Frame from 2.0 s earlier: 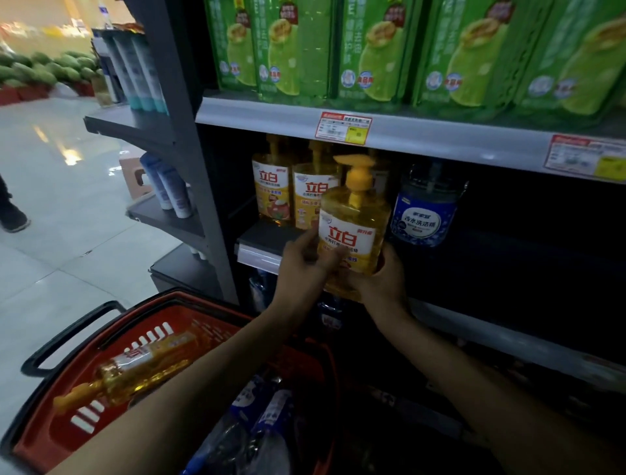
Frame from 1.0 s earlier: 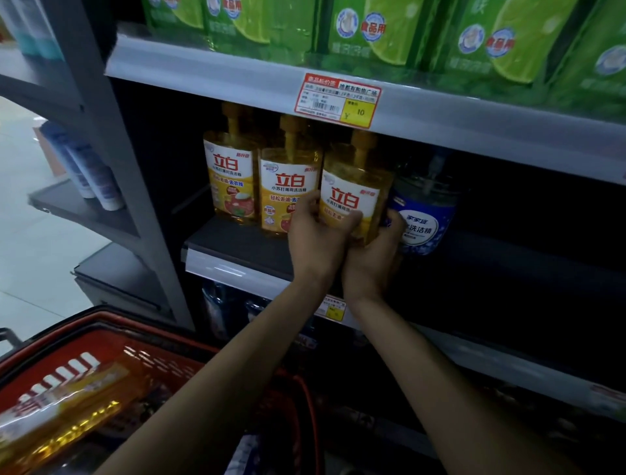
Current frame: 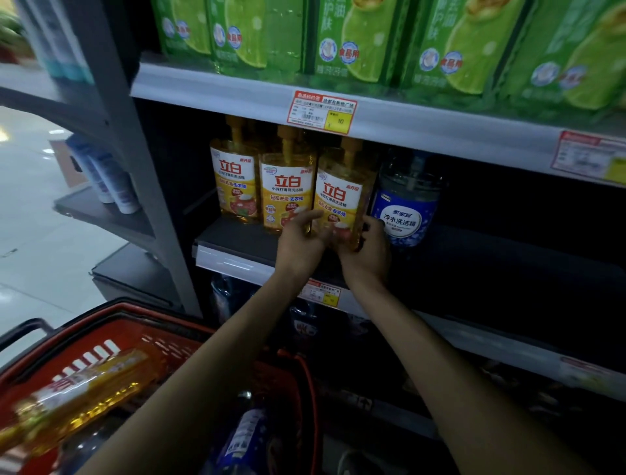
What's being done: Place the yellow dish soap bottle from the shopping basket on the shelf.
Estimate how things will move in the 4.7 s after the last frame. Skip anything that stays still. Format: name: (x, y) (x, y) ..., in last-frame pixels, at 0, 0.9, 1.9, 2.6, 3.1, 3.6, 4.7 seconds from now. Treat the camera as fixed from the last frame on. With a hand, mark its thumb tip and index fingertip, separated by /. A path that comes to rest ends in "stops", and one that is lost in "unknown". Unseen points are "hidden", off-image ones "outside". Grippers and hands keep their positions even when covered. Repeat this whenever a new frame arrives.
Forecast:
yellow dish soap pump bottle: (83, 394) (83, 394) (97, 387) (119, 387) (152, 366) (190, 317) (247, 205)
left hand: (335, 226)/(323, 212) (176, 403)/(171, 327) (99, 419)/(92, 355) (122, 405)/(121, 366) (95, 399)/(163, 373) (154, 354)/(128, 275) (234, 234)/(210, 197)
right hand: (333, 234)/(357, 215) (213, 345)/(245, 267) (196, 472)/(182, 393) (221, 442)/(213, 376) (160, 435)/(189, 323) (179, 396)/(188, 342) (225, 250)/(255, 223)

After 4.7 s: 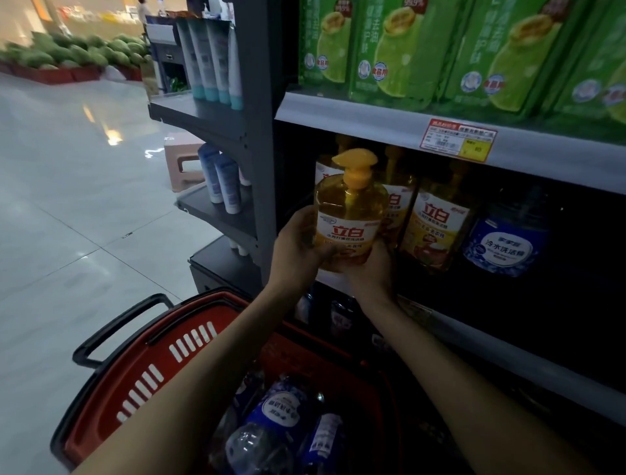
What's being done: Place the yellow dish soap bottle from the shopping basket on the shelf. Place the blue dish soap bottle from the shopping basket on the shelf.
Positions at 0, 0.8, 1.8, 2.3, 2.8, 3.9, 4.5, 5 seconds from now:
yellow dish soap pump bottle: (349, 217) (338, 208) stops
blue-label clear dish soap bottle: (322, 443) (322, 443) (322, 443) (322, 443) (322, 443) (293, 457) (301, 450) (304, 403)
left hand: (341, 244)/(322, 208) (334, 228)/(314, 201) (331, 252)/(314, 224) (318, 321)/(313, 275) (233, 469)/(223, 412) (198, 452)/(209, 423) (215, 456)/(227, 422) (232, 423)/(242, 397)
right hand: (327, 258)/(355, 235) (330, 243)/(349, 222) (346, 267)/(360, 236) (355, 358)/(376, 286) outside/(339, 430) outside/(251, 457) outside/(258, 452) (282, 444)/(292, 376)

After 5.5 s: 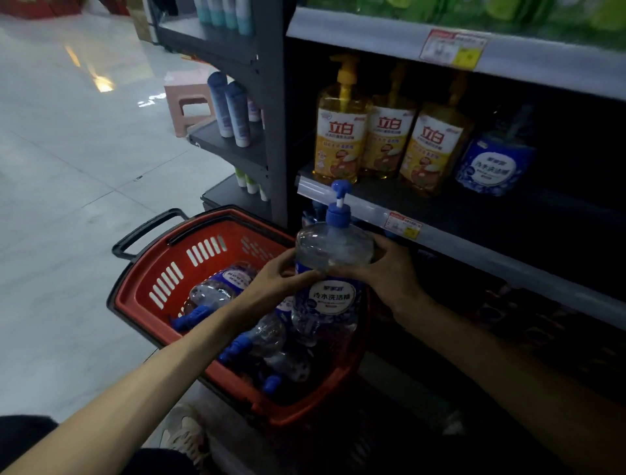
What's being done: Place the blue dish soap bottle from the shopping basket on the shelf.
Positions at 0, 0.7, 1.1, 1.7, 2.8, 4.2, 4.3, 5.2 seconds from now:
blue-label clear dish soap bottle: (331, 279) (430, 267) (531, 254) (624, 213) (570, 163) (558, 167) stops
left hand: (321, 272)/(320, 251) (470, 285)/(443, 235) (587, 285)/(565, 220) outside/(600, 191) (587, 176)/(564, 175) (537, 241)/(538, 204) (516, 249)/(517, 208) (264, 316)/(266, 281)
right hand: (330, 273)/(347, 238) (466, 308)/(483, 250) (509, 302)/(534, 265) (583, 242)/(613, 232) (566, 196)/(576, 191) (568, 234)/(596, 212) (553, 245)/(582, 214) (332, 343)/(327, 290)

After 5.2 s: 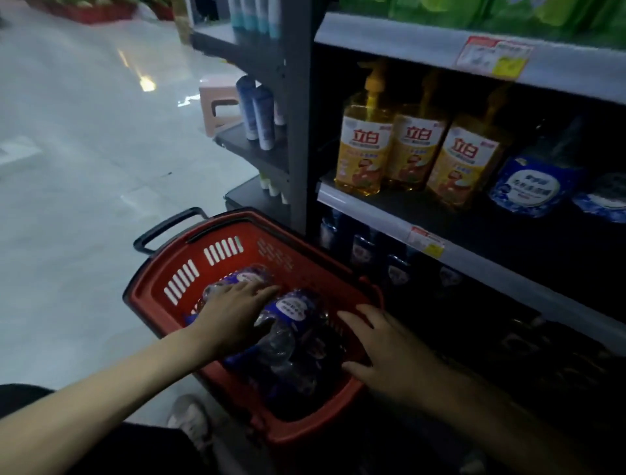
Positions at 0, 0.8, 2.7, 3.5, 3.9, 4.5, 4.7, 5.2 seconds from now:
blue-label clear dish soap bottle: (282, 325) (290, 321) (320, 294) (369, 273) (414, 285) (564, 252) (590, 241) (602, 205)
left hand: (273, 323)/(279, 288) (302, 350)/(276, 294) (284, 305)/(313, 269) (378, 294)/(362, 262) (434, 324)/(414, 269) (602, 302)/(594, 214) (617, 284)/(616, 207) (625, 246)/(613, 193)
right hand: (341, 361)/(340, 304) (329, 374)/(329, 346) (316, 341)/(334, 284) (359, 322)/(379, 271) (401, 338)/(431, 277) (532, 285)/(562, 264) (573, 268)/(595, 259) (593, 246)/outside

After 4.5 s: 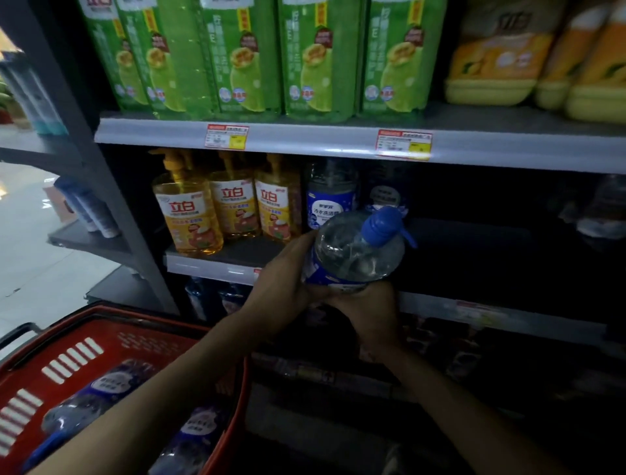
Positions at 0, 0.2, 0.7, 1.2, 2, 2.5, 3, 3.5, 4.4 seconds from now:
blue-label clear dish soap bottle: (350, 255) (370, 240) (383, 211) stops
blue-label clear dish soap bottle: (96, 397) (96, 397) (96, 397) (96, 397) (96, 397) (96, 397) (96, 397) (96, 397) (117, 409)
left hand: (344, 288)/(326, 227) (367, 269)/(349, 216) (384, 237)/(366, 203) (387, 225)/(365, 205) (358, 247)/(345, 217) (278, 299)/(275, 261) (159, 416)/(156, 378) (101, 458)/(82, 472) (141, 395)/(127, 391)
right hand: (316, 290)/(336, 266) (346, 267)/(362, 254) (371, 243)/(403, 219) (371, 233)/(400, 216) (367, 251)/(400, 223) (303, 294)/(327, 242) (220, 404)/(224, 335) (221, 430)/(229, 427) (200, 439)/(214, 412)

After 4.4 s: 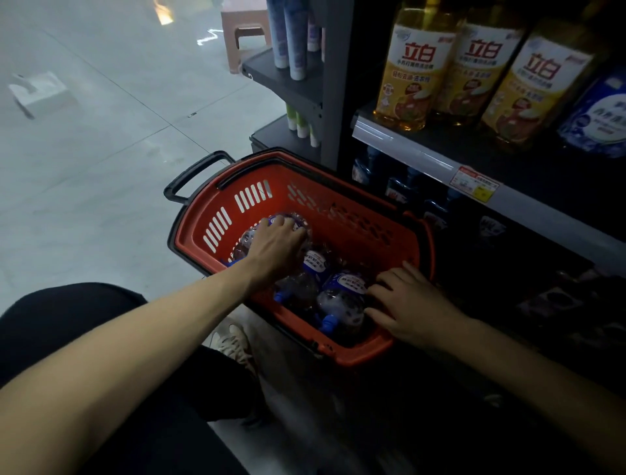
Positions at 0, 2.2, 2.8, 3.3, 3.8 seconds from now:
blue-label clear dish soap bottle: (270, 243) (363, 249) (396, 224) (495, 238) outside
left hand: (311, 245)/(298, 236) (336, 226)/(390, 204) (395, 199)/(384, 208) (548, 266)/(537, 215) outside
right hand: (370, 309)/(371, 290) (368, 273)/(379, 248) (406, 242)/(411, 222) (532, 294)/(555, 240) outside

